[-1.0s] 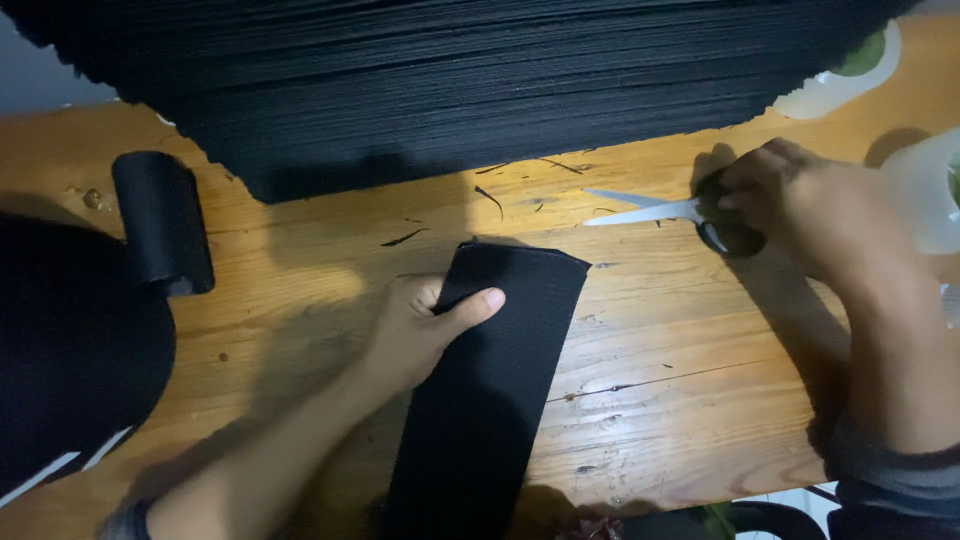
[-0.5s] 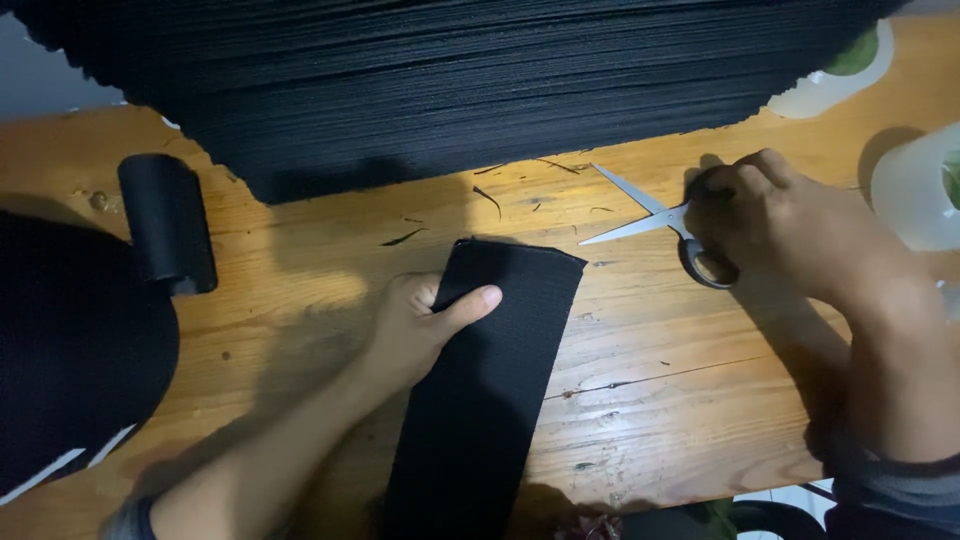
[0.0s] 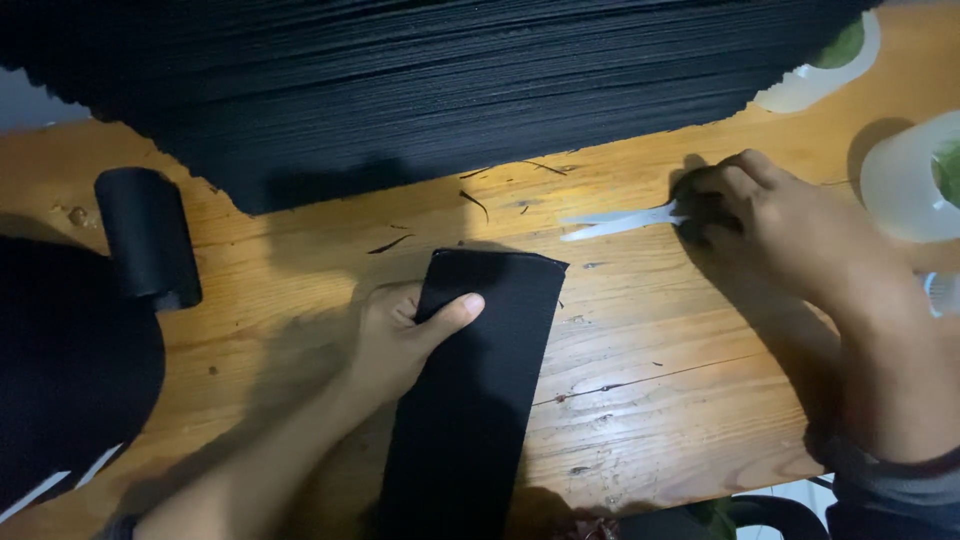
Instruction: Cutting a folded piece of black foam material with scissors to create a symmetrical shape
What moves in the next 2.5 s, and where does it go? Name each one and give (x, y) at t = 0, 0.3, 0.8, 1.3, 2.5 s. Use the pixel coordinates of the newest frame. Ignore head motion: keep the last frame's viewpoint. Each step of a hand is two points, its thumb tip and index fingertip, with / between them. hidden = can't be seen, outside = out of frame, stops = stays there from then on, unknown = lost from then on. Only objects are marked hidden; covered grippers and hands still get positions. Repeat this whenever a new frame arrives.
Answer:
black-handled scissors: (669, 213) (649, 208) (642, 200) (612, 264) (596, 280)
right hand: (718, 227)/(713, 183) (674, 234)/(675, 198) (642, 241)/(652, 204) (626, 327)/(632, 283) (612, 346)/(624, 288)

